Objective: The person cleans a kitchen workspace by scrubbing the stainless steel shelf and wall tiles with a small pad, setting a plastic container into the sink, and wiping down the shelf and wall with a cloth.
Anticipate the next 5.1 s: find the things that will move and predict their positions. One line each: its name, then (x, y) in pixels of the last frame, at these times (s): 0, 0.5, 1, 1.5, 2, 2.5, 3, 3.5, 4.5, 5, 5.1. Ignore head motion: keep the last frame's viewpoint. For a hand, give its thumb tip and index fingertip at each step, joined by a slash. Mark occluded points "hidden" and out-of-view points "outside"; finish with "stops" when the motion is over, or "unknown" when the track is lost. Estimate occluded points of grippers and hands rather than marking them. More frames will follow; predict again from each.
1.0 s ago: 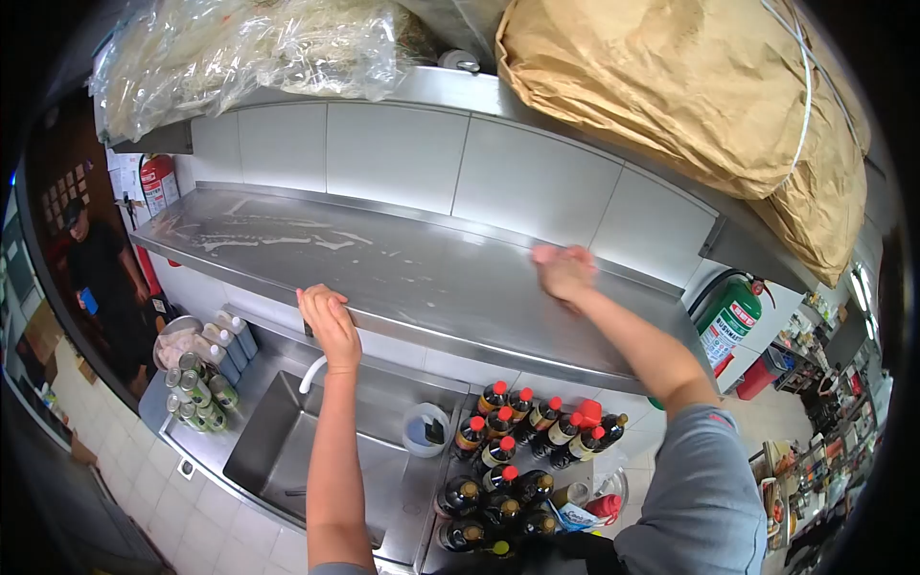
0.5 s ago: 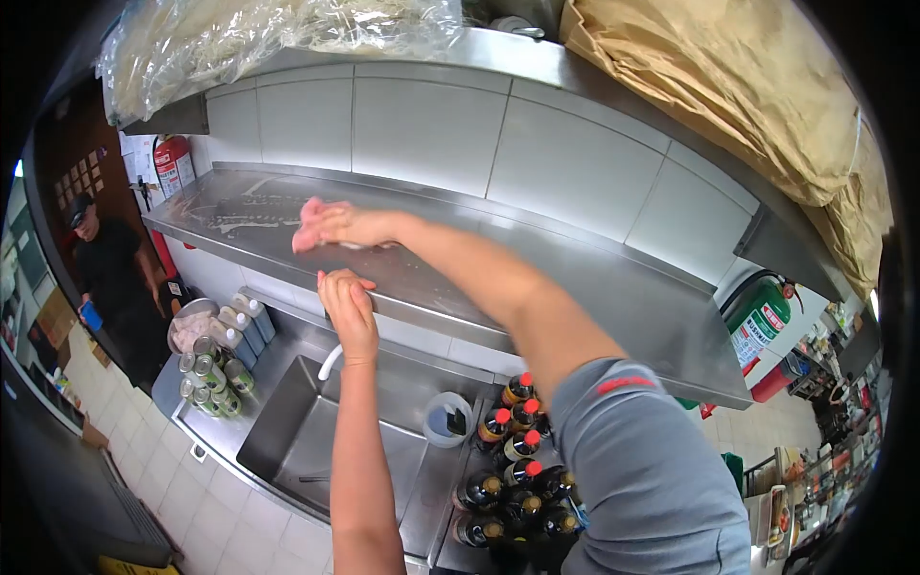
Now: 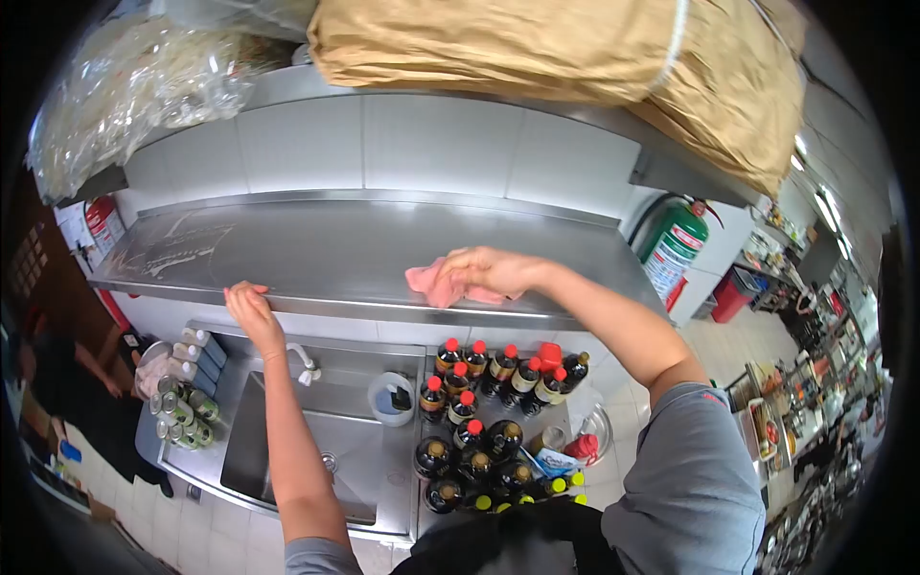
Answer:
pink cleaning cloth: (446, 283) (572, 265) (318, 232) (599, 277) (350, 285) (586, 319) (414, 308) (507, 318) (312, 297) (529, 317) (467, 310)
left hand: (251, 291)/(258, 291) (250, 290)/(257, 289) (249, 291)/(258, 293) (253, 291)/(258, 289) (254, 291)/(259, 288) (267, 297)/(258, 289) (288, 310)/(262, 291) (291, 311)/(264, 290) (265, 315)/(258, 289) (278, 311)/(256, 291) (279, 311)/(257, 291)
right hand: (452, 280)/(438, 281) (565, 250)/(558, 236) (292, 251)/(294, 244) (589, 281)/(583, 261) (345, 306)/(336, 291) (584, 330)/(590, 315) (421, 317)/(425, 308) (508, 324)/(514, 311) (276, 303)/(275, 289) (521, 330)/(528, 310) (461, 329)/(468, 305)

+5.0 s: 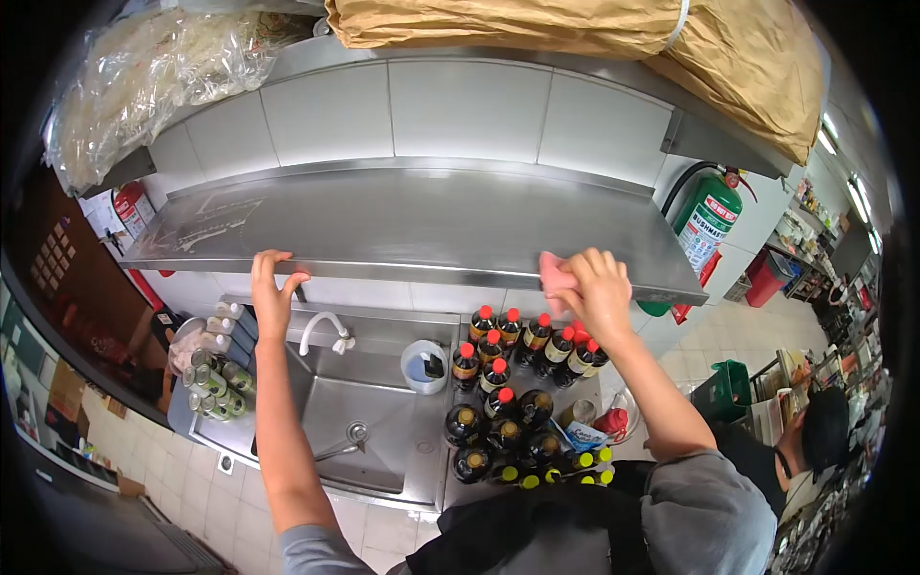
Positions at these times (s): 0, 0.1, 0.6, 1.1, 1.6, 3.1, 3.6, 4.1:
pink cleaning cloth: (559, 280) (497, 271) (418, 271) (381, 263) (669, 281) (541, 264) (555, 270) (556, 265)
right hand: (552, 293)/(558, 272) (491, 291)/(497, 267) (411, 281)/(418, 258) (387, 275)/(383, 255) (667, 267)/(666, 258) (543, 251)/(541, 247) (556, 264)/(567, 254) (562, 263)/(572, 256)

